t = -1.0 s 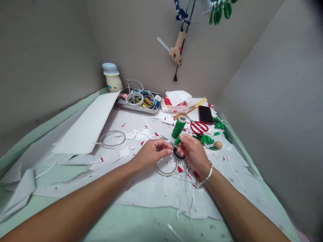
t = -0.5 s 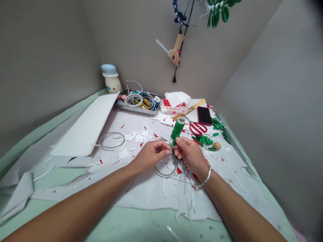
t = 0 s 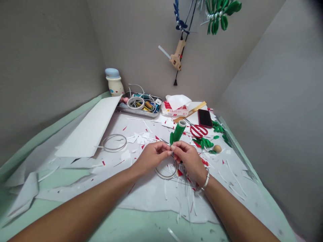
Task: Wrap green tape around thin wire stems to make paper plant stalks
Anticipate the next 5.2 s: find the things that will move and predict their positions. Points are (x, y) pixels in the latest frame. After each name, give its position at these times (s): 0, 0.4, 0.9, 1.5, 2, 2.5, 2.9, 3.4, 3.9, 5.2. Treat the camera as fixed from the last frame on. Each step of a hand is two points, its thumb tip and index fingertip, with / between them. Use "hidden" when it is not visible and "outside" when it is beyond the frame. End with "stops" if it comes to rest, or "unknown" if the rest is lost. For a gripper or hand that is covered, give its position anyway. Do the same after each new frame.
black-handled scissors: (177, 154) (177, 154) (177, 154) (177, 154) (171, 149) (174, 150) (187, 148) (181, 148) (179, 153) (174, 157)
thin white tape roll: (166, 167) (166, 167) (166, 167) (166, 167) (166, 167) (166, 167) (164, 151) (157, 156) (158, 159) (164, 153)
small green leaf on wire: (172, 138) (192, 141) (211, 144) (206, 143) hidden hidden hidden hidden hidden hidden
left hand: (172, 153)/(172, 153) (174, 153)/(173, 152) (170, 151)/(170, 152) (162, 140)/(163, 144) (160, 142)/(159, 148) (161, 149)/(161, 151) (162, 142)/(162, 140) (161, 143)/(161, 142) (163, 145)/(162, 145) (164, 141)/(164, 141)
right hand: (172, 146)/(171, 149) (177, 143)/(177, 146) (216, 146)/(218, 153) (212, 144)/(209, 147) (176, 155)/(174, 155) (180, 154)/(177, 145) (190, 148)/(185, 138) (186, 154)/(178, 145) (184, 157)/(175, 150) (182, 152)/(179, 153)

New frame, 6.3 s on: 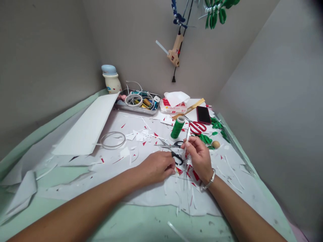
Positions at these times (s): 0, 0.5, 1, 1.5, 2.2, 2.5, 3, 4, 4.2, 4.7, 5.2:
thin white tape roll: (187, 143) (184, 143) (184, 143) (177, 138) (177, 142) stops
thin wire stem: (175, 169) (169, 153) (167, 142) (168, 143) (169, 147) stops
left hand: (174, 171)/(174, 173) (170, 153)/(171, 156) (166, 141)/(167, 141) (167, 144)/(171, 142) (166, 147)/(172, 146) (167, 147)/(171, 145) (167, 146)/(172, 145) (167, 146)/(173, 146) stops
right hand: (186, 143)/(184, 142) (184, 145)/(181, 143) (184, 146)/(181, 143) (174, 147)/(171, 144) (174, 148)/(177, 138) (175, 148)/(173, 147) stops

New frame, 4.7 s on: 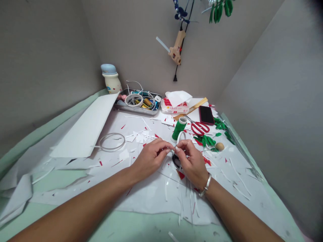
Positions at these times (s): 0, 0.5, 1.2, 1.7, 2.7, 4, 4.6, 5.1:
thin white tape roll: (182, 143) (181, 143) (181, 143) (176, 145) (158, 147) hidden hidden hidden
green thread spool: (179, 128) (179, 128) (179, 128) (179, 128) (179, 128) (184, 116) (181, 125) (181, 126)
thin wire stem: (172, 149) (171, 149) (172, 149) (171, 149) (164, 139) (164, 143) (167, 146) (172, 151)
left hand: (168, 151)/(176, 150) (167, 151)/(175, 151) (170, 150)/(174, 149) (169, 148)/(173, 152) (163, 139)/(163, 142) (163, 142)/(164, 144) (165, 144)/(164, 149) (173, 154)/(172, 157)
right hand: (179, 150)/(177, 149) (178, 150)/(177, 150) (178, 150)/(177, 150) (175, 153)/(174, 147) (186, 141)/(186, 134) (180, 125)/(186, 107) (181, 127)/(188, 112) (179, 141)/(178, 142)

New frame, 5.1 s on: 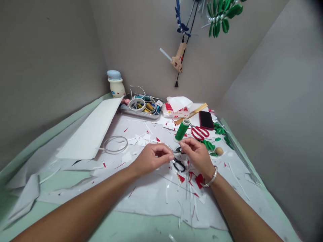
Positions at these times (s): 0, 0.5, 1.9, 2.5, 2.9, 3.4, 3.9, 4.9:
left hand: (174, 157)/(173, 160) (174, 158)/(174, 161) (170, 157)/(174, 156) (172, 152)/(173, 157) (170, 152)/(171, 155) stops
right hand: (180, 145)/(179, 146) (183, 144)/(180, 146) (182, 150)/(179, 148) (183, 150)/(180, 148) (182, 146)/(178, 141) (174, 156)/(173, 150) (174, 153)/(173, 153) (174, 156)/(173, 157)

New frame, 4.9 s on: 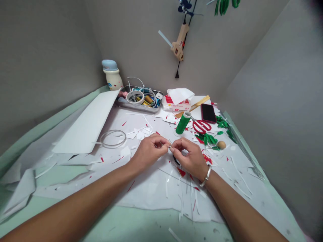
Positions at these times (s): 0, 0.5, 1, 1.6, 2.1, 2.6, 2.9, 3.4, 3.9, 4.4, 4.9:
left hand: (168, 146)/(171, 147) (167, 146)/(169, 148) (169, 145)/(170, 149) (168, 147)/(170, 153) (167, 143)/(167, 151) (169, 145)/(170, 147) (168, 145)/(170, 151) (171, 148)/(171, 147) (171, 149)/(170, 140) (170, 147)/(171, 143) (170, 148)/(171, 147)
right hand: (173, 150)/(172, 151) (173, 151)/(172, 152) (176, 148)/(172, 144) (176, 146)/(173, 147) (175, 151)/(174, 152) (178, 144)/(177, 146) (178, 144)/(177, 147) (179, 144)/(177, 147) (176, 145)/(175, 148) stops

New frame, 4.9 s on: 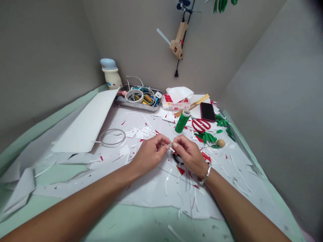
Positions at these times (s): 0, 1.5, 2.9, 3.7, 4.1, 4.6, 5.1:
black-handled scissors: (176, 155) (176, 155) (176, 155) (176, 155) (174, 149) (195, 152) (221, 157)
thin wire stem: (170, 147) (169, 143) (169, 141) (166, 138) stops
left hand: (169, 146)/(170, 145) (165, 141)/(169, 145) (166, 139)/(168, 141) (163, 135)/(165, 140) (164, 139)/(164, 136) stops
right hand: (175, 145)/(173, 147) (174, 146)/(172, 145) (177, 142)/(174, 143) (181, 144)/(181, 143) (182, 155)/(174, 144) (207, 157)/(196, 148) (223, 158)/(207, 144)

